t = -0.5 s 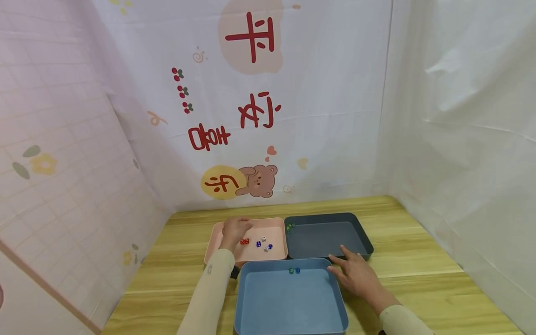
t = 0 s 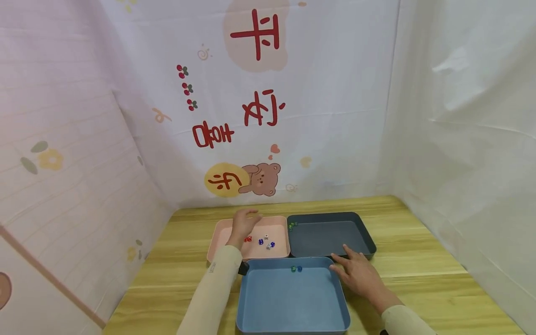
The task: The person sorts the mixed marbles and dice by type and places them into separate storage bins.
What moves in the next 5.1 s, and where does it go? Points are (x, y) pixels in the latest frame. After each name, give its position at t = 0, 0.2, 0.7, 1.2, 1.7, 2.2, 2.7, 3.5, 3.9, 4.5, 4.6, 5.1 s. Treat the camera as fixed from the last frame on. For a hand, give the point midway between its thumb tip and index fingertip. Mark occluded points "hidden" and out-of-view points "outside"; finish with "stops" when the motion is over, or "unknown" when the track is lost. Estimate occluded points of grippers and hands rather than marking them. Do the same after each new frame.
green marble: (293, 269) (293, 269) (293, 269) (293, 269) (294, 270) (294, 270) (294, 271) (296, 266) (298, 259) (298, 243) (298, 240) (298, 226)
left hand: (260, 214) (265, 215) (286, 229) (298, 254) (295, 267) (295, 272) (296, 274) (297, 267) (300, 261) (300, 245) (300, 242) (300, 227)

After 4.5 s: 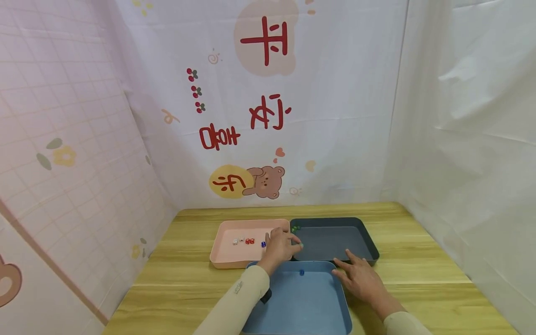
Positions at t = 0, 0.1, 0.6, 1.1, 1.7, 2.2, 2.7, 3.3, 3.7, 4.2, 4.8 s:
green marble: (301, 246) (302, 243) (302, 228) (305, 226) (295, 240) stops
left hand: (303, 248) (303, 245) (303, 230) (306, 227) (303, 225) (299, 224) (299, 235) (303, 261) (305, 269) (303, 274) (303, 277)

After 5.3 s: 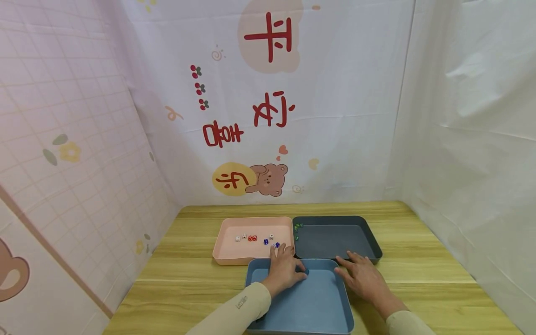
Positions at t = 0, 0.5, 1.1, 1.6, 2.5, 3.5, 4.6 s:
blue marble: (307, 271) (314, 270) (322, 270) (332, 272) (331, 270) (316, 229) hidden
left hand: (306, 275) (307, 273) (323, 272) (332, 274) (333, 273) (318, 231) (302, 219)

